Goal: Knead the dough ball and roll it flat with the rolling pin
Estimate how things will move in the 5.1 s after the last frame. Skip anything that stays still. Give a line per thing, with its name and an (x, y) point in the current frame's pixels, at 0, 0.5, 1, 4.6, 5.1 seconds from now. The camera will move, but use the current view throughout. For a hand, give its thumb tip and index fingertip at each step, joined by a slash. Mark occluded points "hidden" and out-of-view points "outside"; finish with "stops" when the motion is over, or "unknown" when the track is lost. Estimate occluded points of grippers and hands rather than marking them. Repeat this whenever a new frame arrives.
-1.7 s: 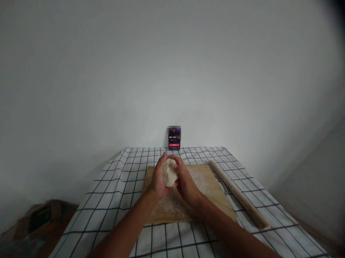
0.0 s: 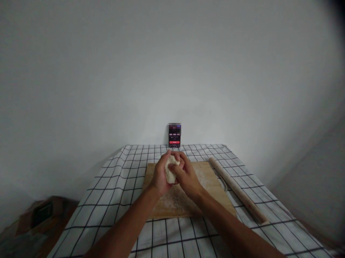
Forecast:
white dough ball: (172, 169) (171, 168) (175, 173) (177, 166) (179, 162)
left hand: (170, 150)/(176, 161) (169, 150)/(174, 162) (178, 154)/(176, 163) (179, 156)/(182, 164) unknown
right hand: (169, 165)/(171, 159) (165, 169)/(168, 156) (165, 166)/(168, 155) (168, 183)/(172, 153) (174, 170)/(174, 152)

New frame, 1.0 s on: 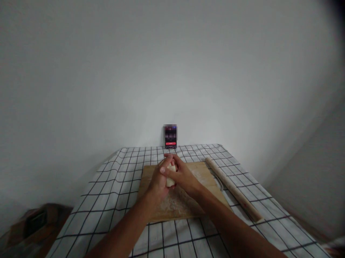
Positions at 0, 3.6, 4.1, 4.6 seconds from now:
white dough ball: (171, 175) (173, 167) (175, 163) (178, 159)
right hand: (161, 168)/(164, 157) (163, 185)/(167, 155) (169, 171)/(170, 153) (181, 162)/(174, 150)

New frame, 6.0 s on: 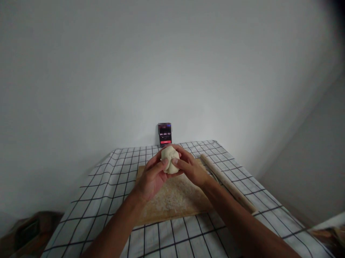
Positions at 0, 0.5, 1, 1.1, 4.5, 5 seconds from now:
white dough ball: (170, 160) (169, 160) (167, 160) (170, 159) (164, 157) (159, 161)
left hand: (169, 159)/(173, 149) (167, 156)/(173, 152) (168, 156)/(172, 149) (169, 155)/(174, 151) (165, 152)/(165, 148) (154, 147)/(162, 153)
right hand: (172, 160)/(166, 149) (171, 160)/(165, 150) (169, 156)/(166, 150) (169, 157)/(166, 151) (178, 146)/(176, 151) (162, 171)/(161, 155)

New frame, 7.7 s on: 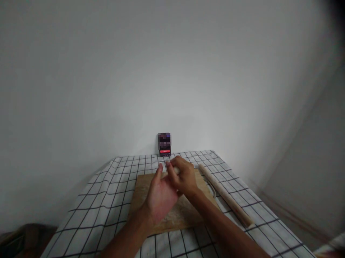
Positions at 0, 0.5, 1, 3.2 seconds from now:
white dough ball: hidden hidden (161, 173) (169, 187)
wooden rolling pin: (223, 192) (223, 192) hidden (221, 178)
right hand: (167, 164)/(168, 171) (155, 175)/(147, 174) (178, 150)/(175, 153) (229, 188)/(229, 190)

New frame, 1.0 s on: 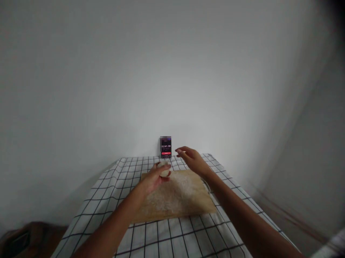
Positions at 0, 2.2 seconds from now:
white dough ball: (163, 169) (170, 182)
left hand: (170, 164)/(167, 163) (173, 188)/(173, 175)
right hand: (178, 150)/(175, 152) (222, 185)/(223, 187)

